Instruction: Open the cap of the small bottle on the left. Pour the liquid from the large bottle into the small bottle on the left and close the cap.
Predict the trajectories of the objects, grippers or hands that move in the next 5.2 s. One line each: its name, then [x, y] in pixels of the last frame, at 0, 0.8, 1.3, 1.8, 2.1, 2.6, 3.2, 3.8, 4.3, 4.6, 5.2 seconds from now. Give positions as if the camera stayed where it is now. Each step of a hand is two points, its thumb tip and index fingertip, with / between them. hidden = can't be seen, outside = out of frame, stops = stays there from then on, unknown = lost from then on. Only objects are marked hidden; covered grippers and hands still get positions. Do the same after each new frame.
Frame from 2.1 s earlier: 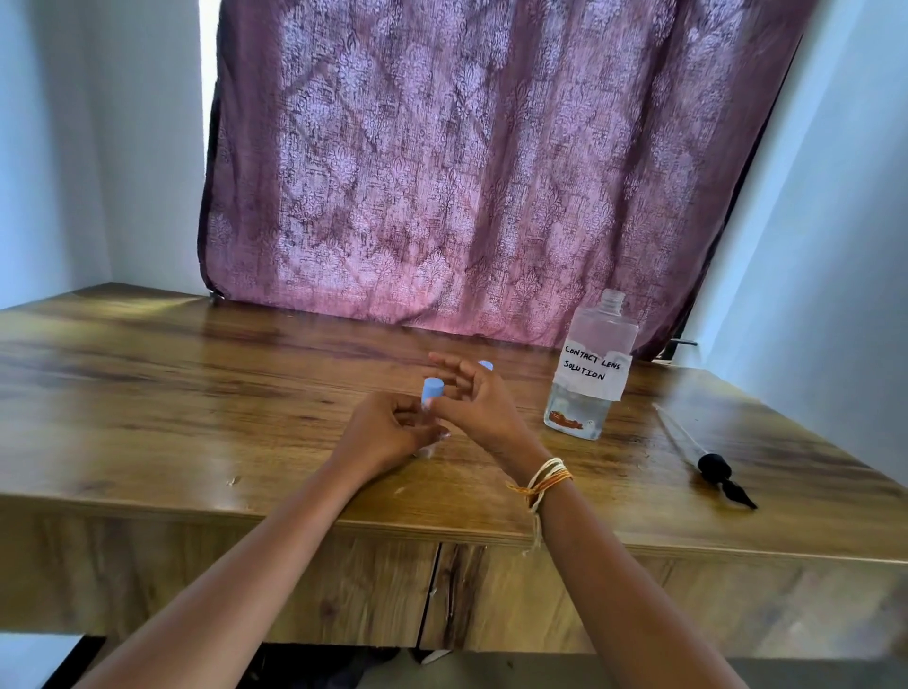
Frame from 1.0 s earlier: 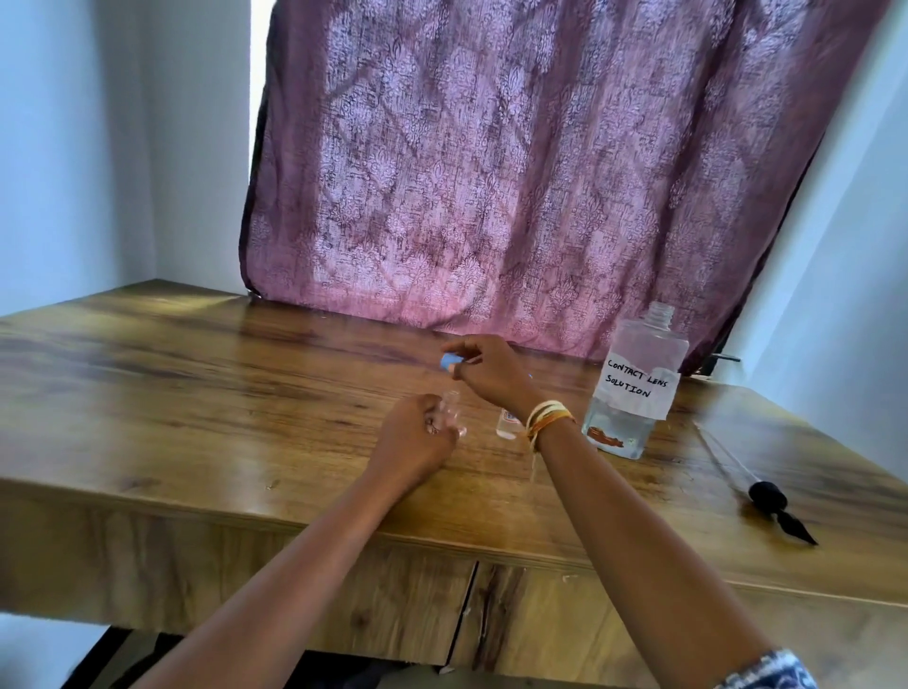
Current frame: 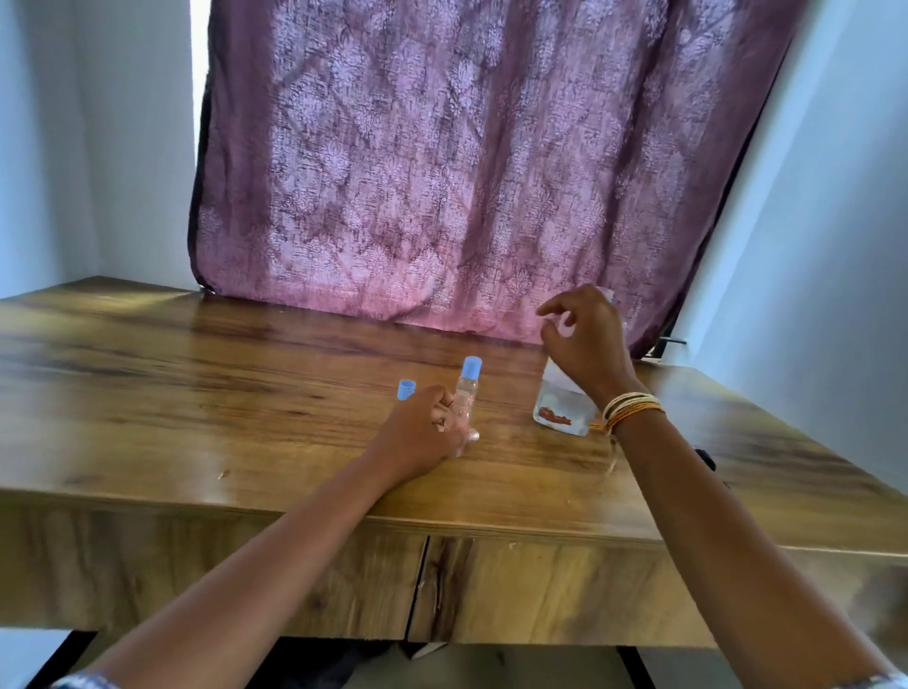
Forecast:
small clear bottle: [455, 430] [479, 431] [484, 430] [488, 435] [487, 436] [485, 442] stops
large contact lens solution bottle: [570, 384] [576, 368] [547, 383] [560, 390] [563, 388] [567, 385] stops
left hand: [468, 427]/[453, 419] [498, 417]/[489, 399] [499, 418]/[502, 409] stops
right hand: [548, 324]/[541, 314] [555, 344]/[572, 324] [522, 409]/[545, 354] [512, 406]/[532, 358] [511, 404]/[531, 358] [518, 396]/[534, 354] stops

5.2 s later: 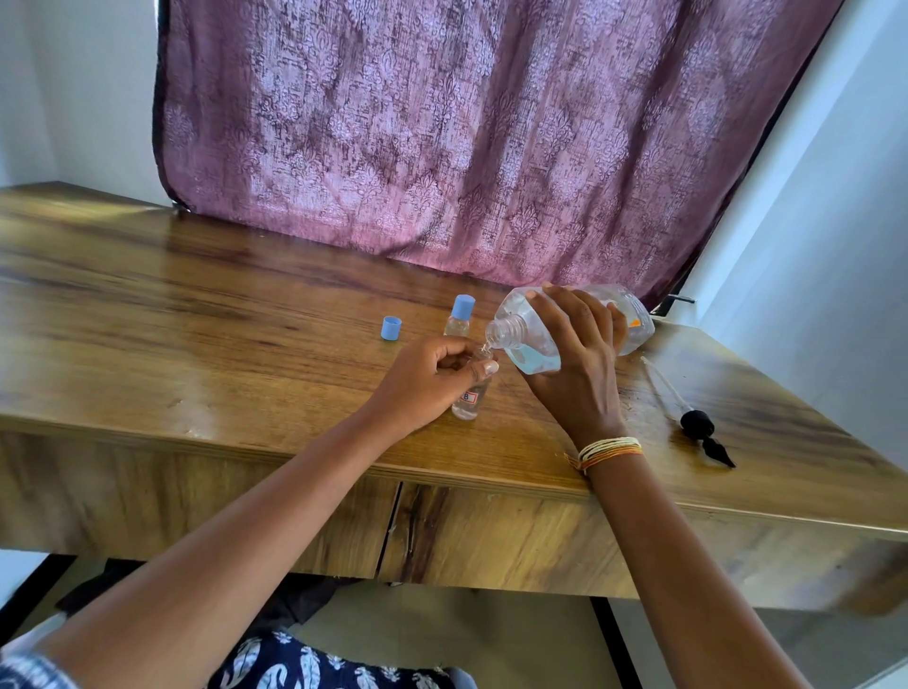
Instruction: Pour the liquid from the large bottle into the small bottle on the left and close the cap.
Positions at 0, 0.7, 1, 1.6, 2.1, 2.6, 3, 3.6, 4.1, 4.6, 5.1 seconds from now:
small clear bottle: [471, 389] [472, 389] [471, 389] [471, 389] [472, 387] [466, 387] [391, 369] [333, 348] stops
small blue cap: [390, 328] [390, 328] [390, 328] [390, 328] [390, 328] [390, 328] [390, 328] [385, 332] [339, 296] [337, 300] [336, 303]
large contact lens solution bottle: [569, 327] [567, 327] [564, 329] [560, 320] [542, 306] stops
left hand: [492, 365]/[494, 356] [491, 364]/[494, 356] [492, 365]/[494, 356] [493, 364]/[495, 352] [493, 366]/[497, 352] [489, 364]/[492, 352] [414, 350]/[415, 339] [355, 332]/[355, 318] [345, 329]/[349, 320] [344, 330]/[351, 330] [345, 333]/[351, 334]
right hand: [515, 342]/[536, 293] [509, 345]/[533, 295] [508, 346]/[531, 296] [527, 312]/[574, 262] [539, 280]/[552, 254] [595, 273]/[616, 278] [456, 325]/[453, 307] [385, 334]/[372, 322] [342, 295]/[345, 283] [315, 299]/[360, 299] [344, 310]/[320, 286]

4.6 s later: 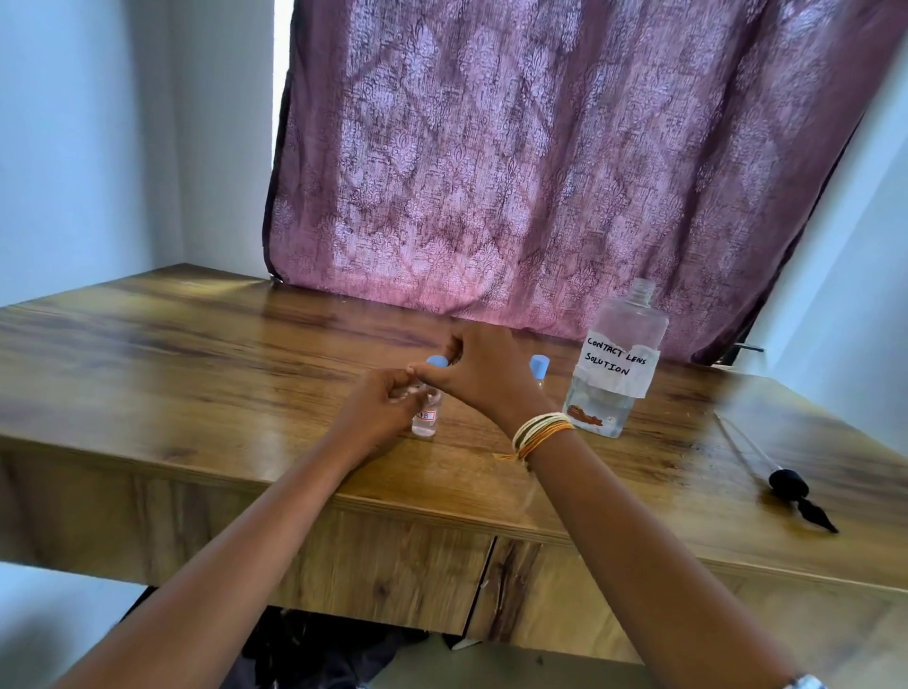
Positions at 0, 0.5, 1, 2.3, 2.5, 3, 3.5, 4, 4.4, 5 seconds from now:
small clear bottle: [427, 409] [427, 410] [425, 409] [425, 410] [426, 409] [426, 410] [428, 411] [431, 409] [439, 383] [440, 384]
left hand: [439, 392]/[443, 392] [438, 394]/[442, 395] [436, 391]/[445, 388] [436, 392]/[448, 386] [434, 393]/[447, 386] [431, 396]/[443, 385] [435, 398]/[443, 383] [439, 395]/[437, 375] [418, 400]/[420, 374] [487, 451]/[499, 450]
right hand: [415, 365]/[453, 365] [439, 375]/[418, 354] [446, 370]/[421, 357] [434, 370]/[425, 339] [426, 372]/[428, 351] [426, 375]/[435, 347] [427, 376]/[429, 351] [418, 430]/[435, 392] [434, 407]/[446, 382] [517, 449]/[510, 427]

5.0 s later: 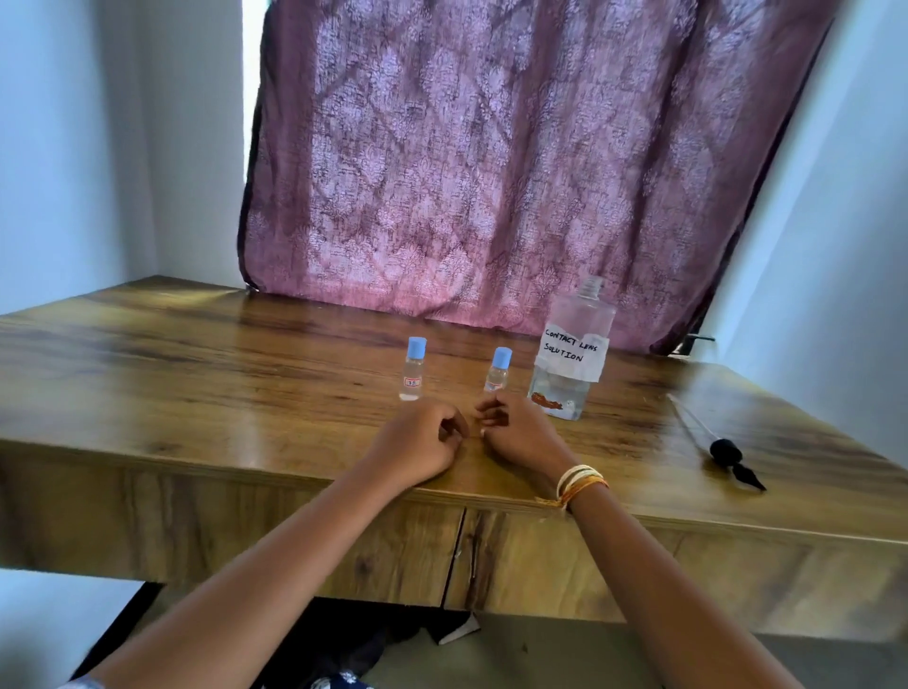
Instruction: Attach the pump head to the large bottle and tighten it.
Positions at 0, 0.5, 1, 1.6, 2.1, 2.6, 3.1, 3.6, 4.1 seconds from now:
large contact lens solution bottle: [572, 352] [572, 352] [572, 352] [572, 353] [563, 359] [564, 362] [564, 359] [568, 368] [573, 371]
black pump head with tube: [725, 453] [725, 453] [665, 414] [663, 280] [679, 126] [657, 106] [596, 236] [595, 271] [609, 279]
left hand: [455, 435]/[466, 434] [590, 429]/[598, 425] [594, 429]/[612, 429] [593, 292]/[611, 276] [579, 294]/[585, 290] [581, 295]/[589, 292] [587, 292]/[582, 290] [601, 298]/[594, 304] [609, 318]/[594, 316]
right hand: [483, 433]/[476, 413] [675, 434]/[670, 422] [675, 400]/[653, 399] [646, 289]/[651, 295] [664, 116]/[660, 141] [639, 98]/[644, 117] [581, 240]/[583, 249] [578, 278]/[601, 285] [611, 288]/[600, 277]

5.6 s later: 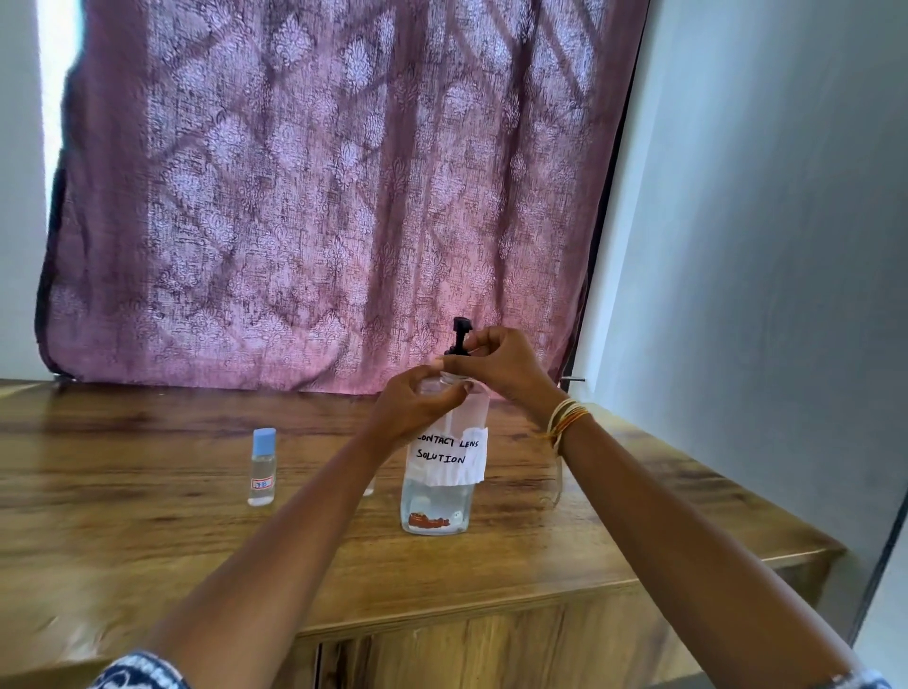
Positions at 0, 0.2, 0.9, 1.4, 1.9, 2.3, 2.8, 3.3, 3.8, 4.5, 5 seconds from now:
small clear bottle: [261, 479] [261, 479] [261, 479] [261, 479] [261, 479] [261, 479] [261, 479] [261, 479] [265, 459] [304, 431] [330, 403]
small blue cap: [264, 442] [264, 442] [264, 442] [264, 442] [264, 442] [264, 442] [264, 442] [264, 442] [264, 441] [307, 405] [332, 378]
small clear bottle with blue cap: [369, 487] [369, 487] [369, 487] [369, 487] [365, 460] [362, 445] [359, 398] stops
large contact lens solution bottle: [445, 455] [446, 455] [445, 454] [445, 451] [441, 444] [429, 423] [412, 377] stops
black pump head with tube: [458, 351] [457, 357] [458, 351] [456, 358] [453, 355] [438, 342] [417, 319] stops
left hand: [468, 391]/[462, 383] [469, 393]/[458, 388] [472, 391]/[461, 386] [471, 424]/[433, 369] [371, 479]/[342, 455] [369, 455]/[356, 452] [360, 412]/[351, 411] [365, 424]/[352, 418] [303, 502]/[298, 504] [316, 438]/[297, 441] [337, 417]/[319, 408]
right hand: [438, 365]/[462, 353] [447, 365]/[439, 351] [444, 370]/[442, 350] [477, 399]/[471, 398] [415, 517]/[450, 465] [407, 483]/[436, 442] [395, 423]/[411, 399] [396, 443]/[412, 415] [370, 506]/[378, 492] [361, 471]/[366, 472] [362, 442]/[368, 440]

